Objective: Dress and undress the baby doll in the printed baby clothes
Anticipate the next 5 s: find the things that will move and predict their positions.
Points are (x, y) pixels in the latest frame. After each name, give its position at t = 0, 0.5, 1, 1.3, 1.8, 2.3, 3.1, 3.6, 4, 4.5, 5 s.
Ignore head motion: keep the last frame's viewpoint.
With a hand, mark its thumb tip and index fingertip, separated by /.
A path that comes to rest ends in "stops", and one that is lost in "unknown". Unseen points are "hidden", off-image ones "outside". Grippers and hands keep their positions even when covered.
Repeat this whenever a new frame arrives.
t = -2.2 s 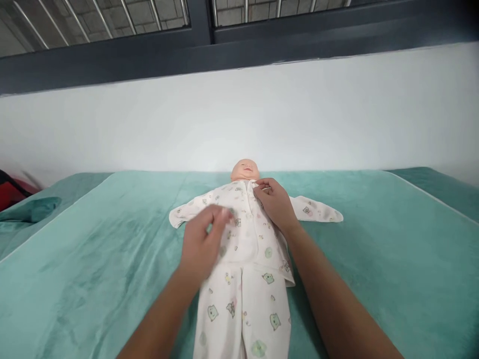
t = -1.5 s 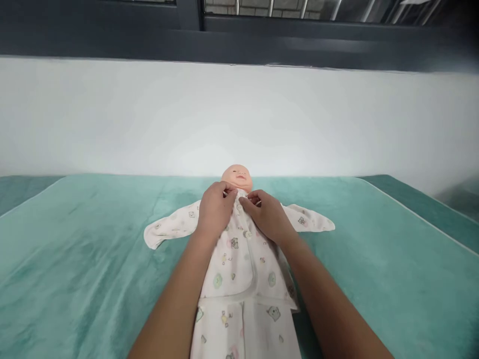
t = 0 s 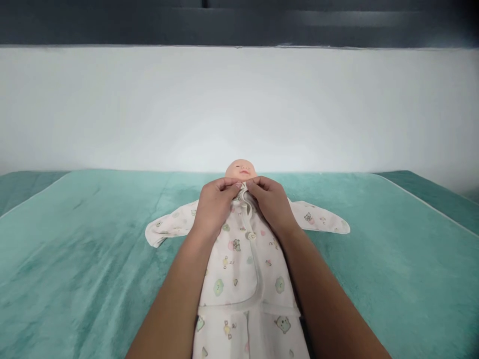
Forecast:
left hand: (243, 183)/(246, 184) (246, 182)/(245, 186) (243, 190)/(241, 181) (243, 191)/(243, 182) (242, 200)/(245, 205) (241, 210)/(242, 212) (243, 206)/(242, 215) (237, 212)/(237, 211) (250, 240)/(240, 244) (243, 231)/(240, 239) (249, 234)/(246, 237)
right hand: (249, 185)/(249, 194) (243, 194)/(239, 198) (240, 192)/(247, 186) (241, 194)/(246, 186) (250, 196)/(261, 207) (251, 213)/(256, 221) (252, 208)/(249, 205) (250, 212)/(260, 222) (248, 232)/(268, 241) (253, 218)/(267, 231) (247, 230)/(258, 239)

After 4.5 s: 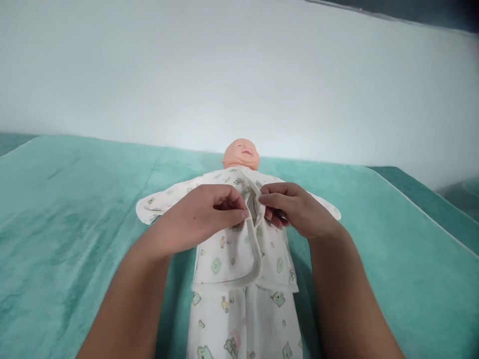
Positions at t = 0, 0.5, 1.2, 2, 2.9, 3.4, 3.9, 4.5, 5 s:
left hand: (247, 212)/(242, 220) (253, 215)/(249, 218) (252, 216)/(247, 216) (254, 217)/(245, 218) (245, 220)/(244, 216) (248, 222)/(246, 216) (250, 194)/(245, 199) (248, 192)/(243, 188) (241, 196)/(244, 190)
right hand: (257, 200)/(270, 214) (251, 212)/(260, 221) (251, 212)/(265, 223) (256, 230)/(255, 222) (250, 237)/(259, 220) (253, 227)/(260, 217) (252, 190)/(252, 190) (253, 194)/(254, 193) (253, 194)/(254, 194)

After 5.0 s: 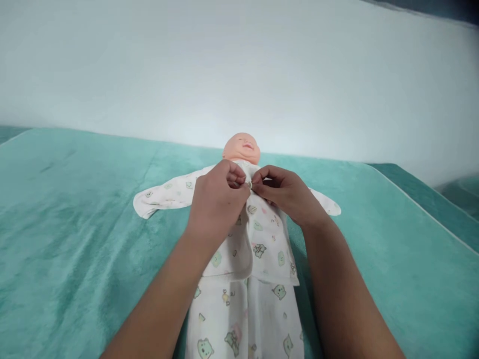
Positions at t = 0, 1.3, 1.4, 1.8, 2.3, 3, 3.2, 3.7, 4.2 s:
white animal-print baby shirt: (246, 219) (246, 218) (245, 218) (244, 218) (244, 222) (247, 220) (246, 219) (250, 232) (271, 318)
left hand: (242, 188)/(245, 182) (231, 179)/(245, 165) (232, 179)/(244, 165) (232, 179)/(242, 166) (171, 208)/(161, 190) (117, 219)/(131, 199) (120, 220)/(133, 194) (137, 220)/(140, 202) outside
right hand: (254, 187)/(255, 186) (256, 171)/(249, 167) (256, 172)/(247, 171) (249, 173)/(240, 177) (280, 196)/(277, 182) (322, 207)/(323, 198) (339, 207)/(337, 198) (317, 223)/(317, 211) outside

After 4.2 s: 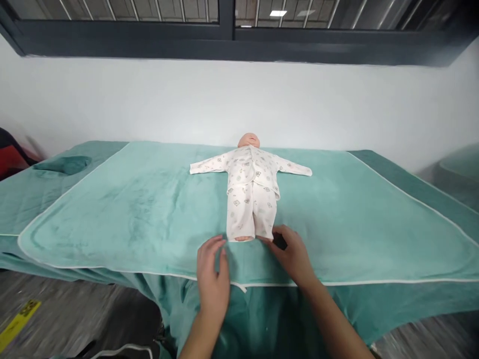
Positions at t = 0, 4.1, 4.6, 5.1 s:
left hand: (222, 251)/(225, 242) (452, 347)/(384, 298) (398, 265)/(350, 245) (345, 236)/(339, 237)
right hand: (266, 242)/(269, 238) (303, 187)/(301, 183) (303, 188)/(301, 185) (296, 195)/(292, 193)

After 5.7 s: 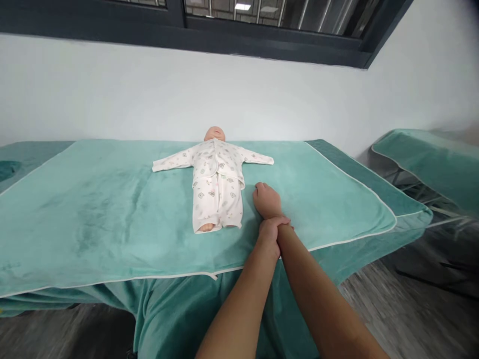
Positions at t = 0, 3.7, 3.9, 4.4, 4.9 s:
white baby romper with teal print: hidden (190, 293) (215, 225) (284, 159) (270, 172)
left hand: (289, 222)/(287, 221) (171, 295)/(159, 267) (202, 227)/(187, 203) (212, 166)/(211, 162) (220, 159)/(215, 163)
right hand: (258, 190)/(256, 190) (189, 335)/(175, 325) (204, 232)/(201, 222) (273, 164)/(278, 163) (269, 185)/(274, 171)

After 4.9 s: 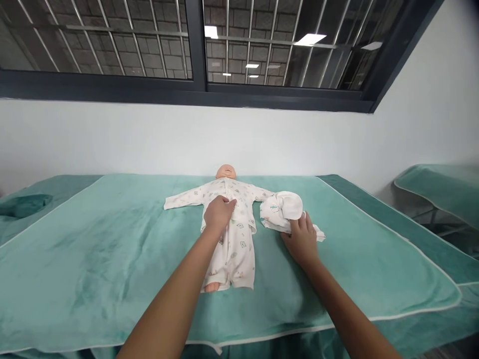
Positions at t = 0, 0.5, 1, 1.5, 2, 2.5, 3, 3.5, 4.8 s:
white animal-print baby shirt: (231, 197) (231, 197) (231, 197) (231, 201) (228, 208) (229, 208) (229, 206) stops
white baby romper with teal print: (285, 211) (285, 212) (285, 212) (294, 220) stops
left hand: (234, 201)/(228, 204) (233, 201)/(233, 204) (233, 206)/(229, 213) (220, 186)/(224, 180) (219, 181)/(227, 178) (218, 184)/(226, 178) (219, 183)/(226, 177) (225, 184)/(227, 184) (227, 197)/(228, 196)
right hand: (286, 229)/(290, 213) (291, 234)/(292, 219) (291, 234)/(292, 219) (248, 192)/(247, 186) (227, 178)/(228, 181) (226, 181)/(228, 184) (231, 176)/(232, 179) (232, 180)/(229, 181) (226, 185)/(229, 190)

